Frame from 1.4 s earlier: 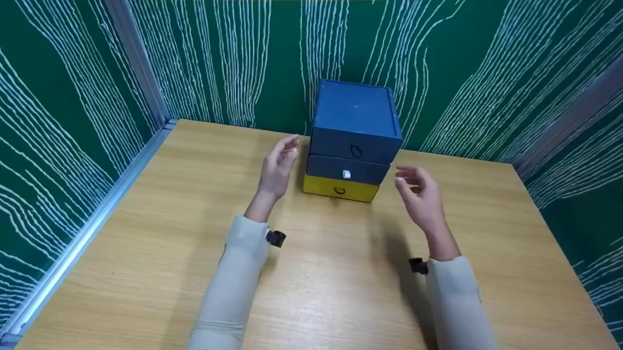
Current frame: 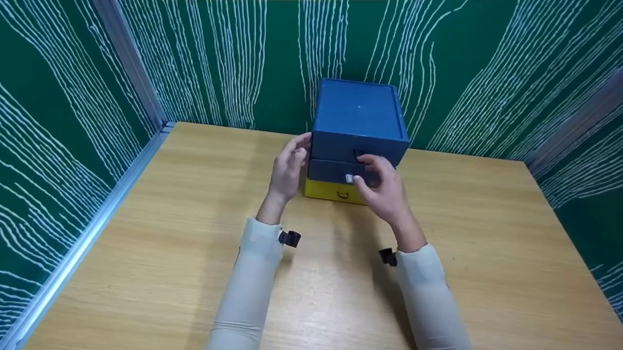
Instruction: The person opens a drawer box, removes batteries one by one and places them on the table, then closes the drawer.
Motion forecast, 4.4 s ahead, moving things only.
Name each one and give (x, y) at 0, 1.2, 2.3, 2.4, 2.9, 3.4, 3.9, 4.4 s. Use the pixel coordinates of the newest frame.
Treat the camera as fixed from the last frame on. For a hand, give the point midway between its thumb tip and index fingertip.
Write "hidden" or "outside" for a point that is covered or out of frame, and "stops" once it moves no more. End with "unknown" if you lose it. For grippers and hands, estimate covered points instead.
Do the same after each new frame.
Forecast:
blue drawer with black loop handle: (358, 150) (358, 150) (359, 157) (359, 157) (359, 163) (359, 167) (359, 169) (360, 175)
right hand: (368, 166) (368, 169) (370, 175) (371, 176) (372, 179) (374, 183) (375, 187) (376, 193)

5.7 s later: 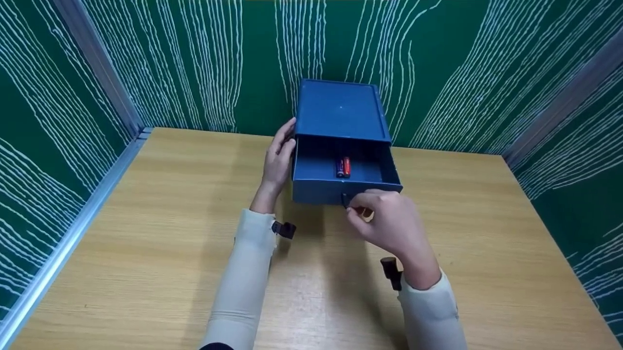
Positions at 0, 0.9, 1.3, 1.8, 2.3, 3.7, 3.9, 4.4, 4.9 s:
left hand: (305, 128) (313, 119) stops
right hand: (363, 209) (363, 213) (363, 215) (363, 220) (366, 215) (358, 166) (358, 168) stops

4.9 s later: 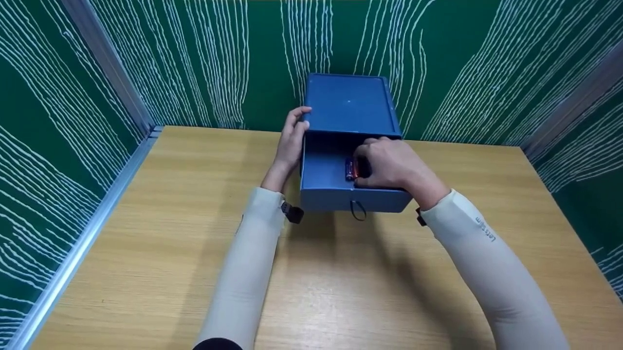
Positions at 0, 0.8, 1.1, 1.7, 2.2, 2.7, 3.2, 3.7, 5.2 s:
red battery: (356, 169) (356, 170) (356, 169) (356, 166) (355, 162) (367, 153) (394, 144) (413, 147) (409, 170)
right hand: (367, 167) (367, 168) (367, 167) (367, 164) (366, 162) (378, 153) (403, 143) (422, 148) (416, 171)

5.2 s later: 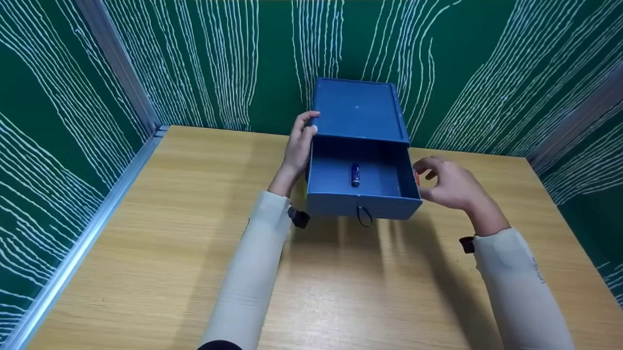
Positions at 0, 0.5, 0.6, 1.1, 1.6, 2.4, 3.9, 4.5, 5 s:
red battery: (417, 178) hidden hidden hidden hidden hidden hidden (406, 221) (406, 221)
right hand: (423, 179) (420, 186) (418, 188) (417, 192) (413, 197) (410, 199) (413, 205) stops

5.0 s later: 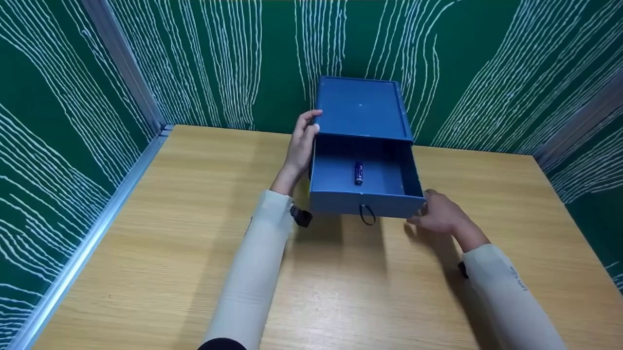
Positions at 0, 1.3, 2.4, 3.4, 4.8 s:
right hand: (421, 204) (435, 183) (442, 160) (428, 145) (391, 146)

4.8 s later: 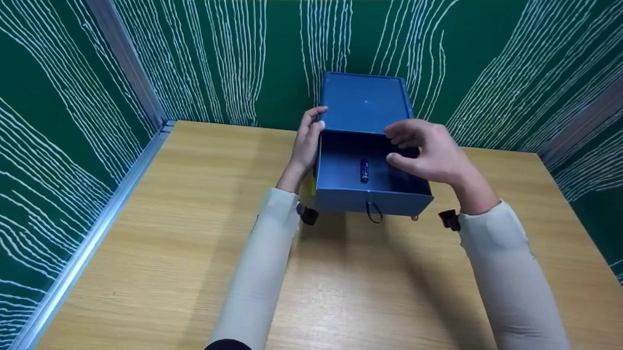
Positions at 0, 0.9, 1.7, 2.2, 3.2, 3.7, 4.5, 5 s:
purple battery: (364, 171) (364, 171) (364, 172) (364, 172) (364, 170) (366, 162) (386, 150) (396, 146)
right hand: (399, 143) (375, 163) (375, 170) (375, 169) (375, 168) (376, 163) (397, 151) (407, 147)

